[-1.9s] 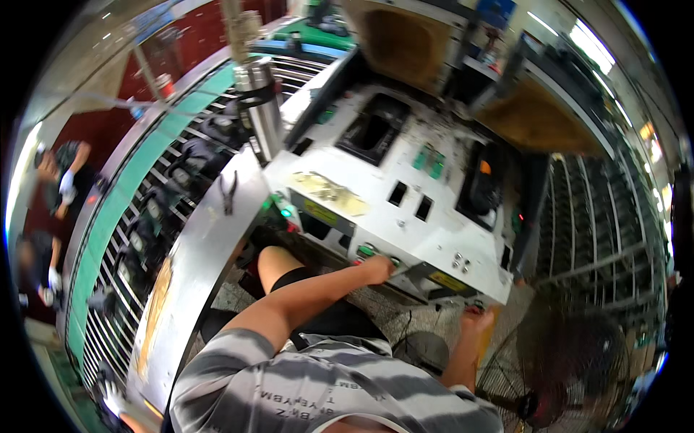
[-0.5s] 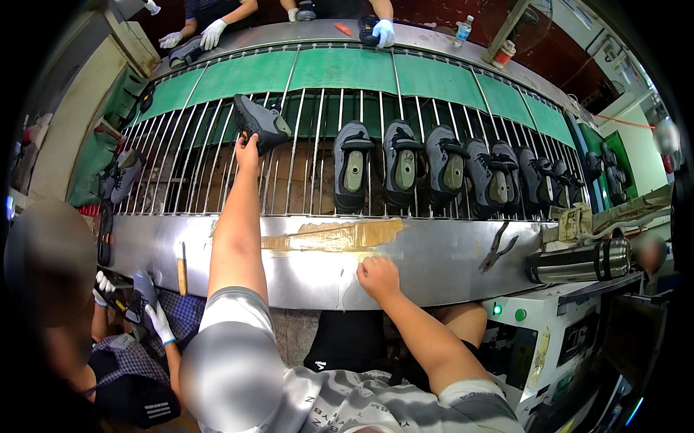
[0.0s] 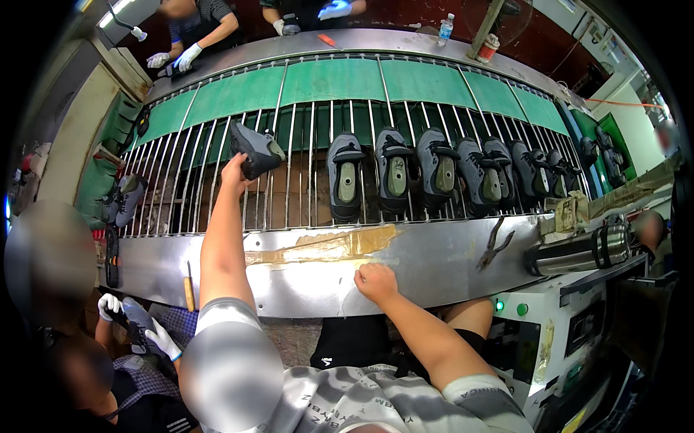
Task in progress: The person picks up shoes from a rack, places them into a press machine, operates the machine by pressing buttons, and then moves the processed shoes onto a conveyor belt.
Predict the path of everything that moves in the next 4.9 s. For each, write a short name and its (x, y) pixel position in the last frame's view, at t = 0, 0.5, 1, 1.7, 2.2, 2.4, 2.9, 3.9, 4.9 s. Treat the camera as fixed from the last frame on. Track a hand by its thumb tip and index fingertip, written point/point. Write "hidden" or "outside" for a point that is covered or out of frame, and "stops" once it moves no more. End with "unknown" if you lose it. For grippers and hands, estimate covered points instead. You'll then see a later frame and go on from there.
gray shoe on green last: (256, 149) (257, 157) (258, 156) (308, 237) (550, 304) (585, 333) (588, 325) (590, 341) hidden
left hand: (245, 156)/(243, 153) (241, 184)/(248, 190) (260, 157)/(244, 158) (272, 267)/(302, 242) (462, 322)/(455, 329) (418, 296)/(411, 301) (400, 294)/(394, 298) (400, 286)/(388, 289) (416, 274)/(406, 276)
right hand: (359, 272)/(365, 276) (360, 276)/(367, 279) (356, 277)/(362, 281) (352, 263)/(348, 249) (561, 318)/(555, 290) (596, 341)/(590, 335) (593, 317)/(603, 332) (516, 310)/(522, 296) (562, 422)/outside

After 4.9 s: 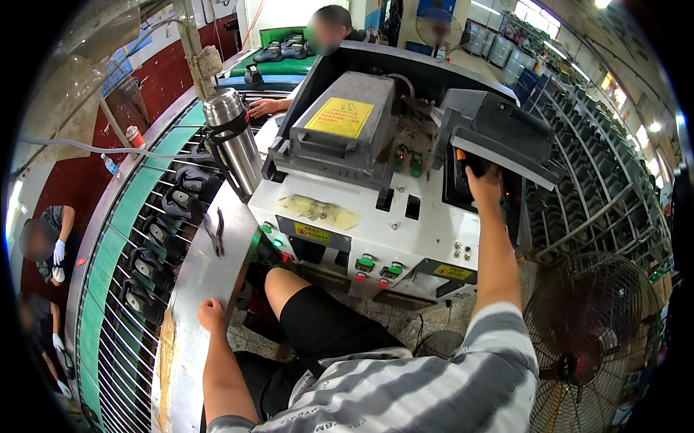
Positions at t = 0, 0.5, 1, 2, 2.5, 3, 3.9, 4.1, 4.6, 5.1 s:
gray shoe on green last: (473, 168) (470, 152) (496, 197) (133, 342) (133, 320) (139, 319) stops
gray shoe on green last: hidden hidden hidden (100, 391) (100, 391) (100, 391) (109, 387) (121, 386) (166, 320) (367, 283)
left hand: (212, 299)/(214, 307) (212, 301)/(213, 307) (210, 300)/(209, 303) (138, 362)/(137, 357) (148, 323)/(133, 329) (115, 386)/(122, 398) (114, 397)/(117, 393) (134, 409)/(132, 390) (173, 352)/(192, 333) (346, 332)/(370, 331)
right hand: (468, 170)/(494, 162) (458, 167)/(483, 165) (462, 204)/(493, 204) (217, 358)/(211, 349) (180, 363)/(182, 357) (180, 364)/(183, 359) (180, 366)/(182, 364) (179, 365)/(182, 362) (207, 302)/(194, 311) (403, 277)/(347, 273)

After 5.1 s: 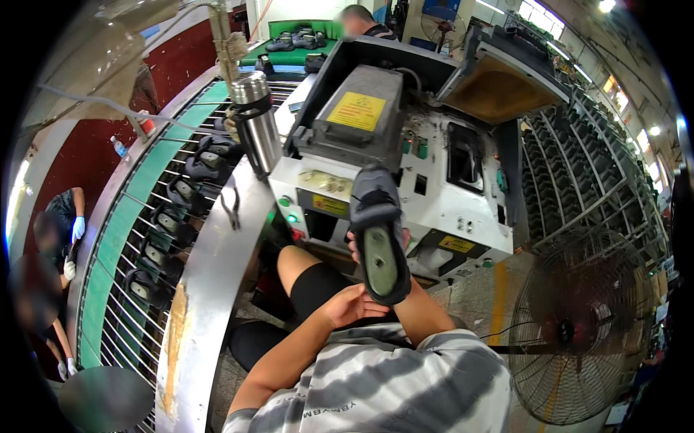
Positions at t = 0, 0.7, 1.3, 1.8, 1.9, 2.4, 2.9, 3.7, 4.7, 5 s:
gray shoe on green last: hidden (362, 119) (362, 119) (362, 119) (362, 119) (362, 119) (362, 119) (356, 124) (171, 330) (143, 333)
gray shoe on green last: (378, 233) (478, 147) (470, 151) (470, 151) (471, 151) (472, 154) (472, 154) hidden hidden hidden
left hand: (356, 286)/(378, 288) (333, 264)/(354, 266) (338, 261)/(354, 264) (332, 258)/(335, 259) (333, 259)/(336, 259) (374, 273)/(374, 273) (356, 253)/(356, 254) (200, 333)/(204, 339) (177, 368)/(175, 335) (150, 351)/(147, 344)
right hand: (409, 232)/(359, 228) (478, 138)/(496, 129) (458, 158)/(473, 144) (460, 159)/(468, 145) (460, 158)/(467, 144) (494, 223)/(498, 225) (440, 276)/(440, 278) (350, 113)/(386, 106) (231, 303)/(220, 289) (263, 272)/(279, 245)

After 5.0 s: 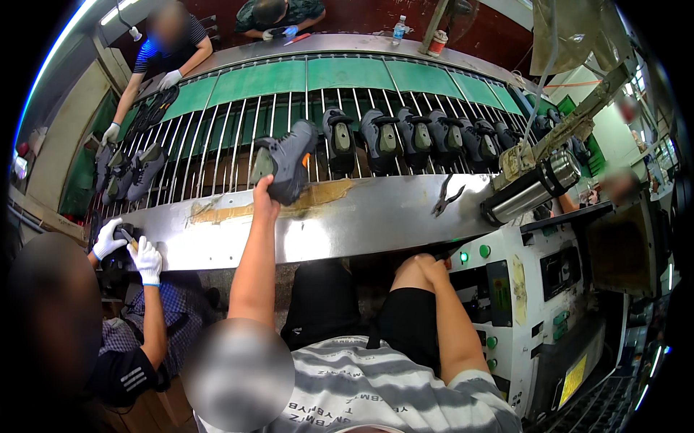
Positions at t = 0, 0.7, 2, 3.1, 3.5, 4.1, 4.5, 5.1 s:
gray shoe on green last: (287, 162) (297, 143) (327, 143) stops
gray shoe on green last: (562, 367) (562, 367) (562, 367) (562, 367) (562, 367) (562, 367) (568, 365) (565, 395)
left hand: (271, 177)/(274, 168) (306, 159)/(287, 142) (543, 428)/(531, 432) (375, 430)/(378, 428) (343, 211)/(338, 214) (341, 211)/(335, 215) (337, 217)/(332, 223) (362, 239)/(357, 239)
right hand: (416, 258)/(442, 257) (411, 255)/(425, 257) (423, 259)/(435, 263) (427, 260)/(436, 262) (426, 260)/(435, 264) (507, 358)/(509, 357) (569, 357)/(576, 372) (553, 382)/(551, 400)

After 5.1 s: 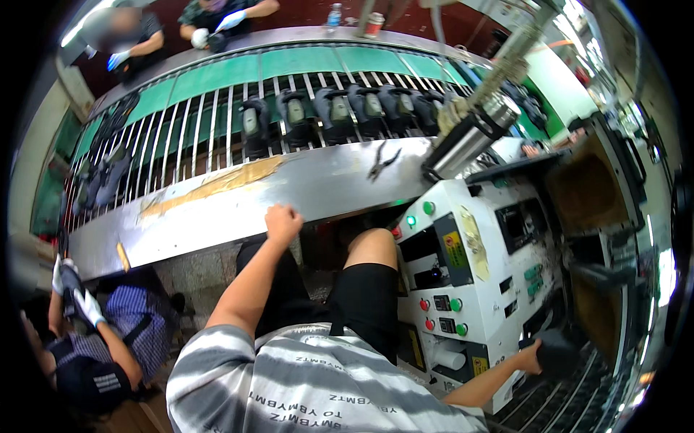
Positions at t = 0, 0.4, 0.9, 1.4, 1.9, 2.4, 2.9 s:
gray shoe on green last: (558, 353) (502, 266) (191, 161) (220, 131) (232, 131) stops
left hand: (295, 215)/(291, 216) (383, 265)/(396, 237) (173, 199)/(183, 184) (220, 136)/(209, 136) (190, 151)/(178, 136) (159, 153)/(152, 138) (162, 172)/(157, 149)
right hand: (540, 341)/(544, 361) (484, 292)/(489, 270) (336, 245)/(336, 231) (289, 208)/(290, 200) (258, 203)/(260, 189) (251, 205)/(253, 191) (250, 203)/(253, 189)

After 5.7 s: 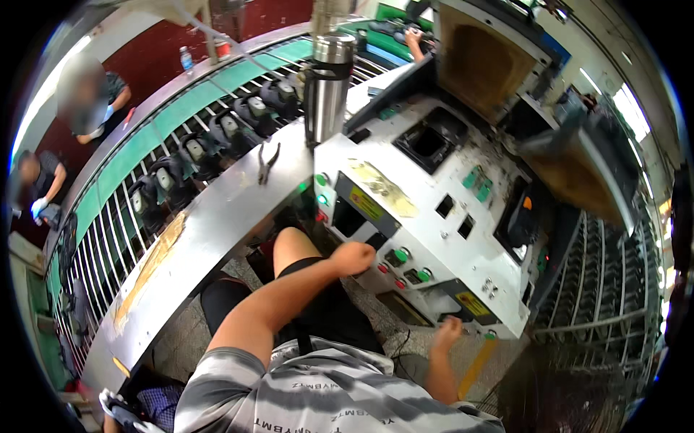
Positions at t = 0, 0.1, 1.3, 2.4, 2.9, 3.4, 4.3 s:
left hand: (384, 263)/(380, 264) (352, 243)/(348, 246) (144, 291)/(139, 294) (143, 295)/(138, 299) (142, 297)/(137, 300) stops
right hand: (466, 320)/(461, 326) (435, 308)/(431, 313) (315, 151)/(325, 144) (308, 142)/(319, 141) stops

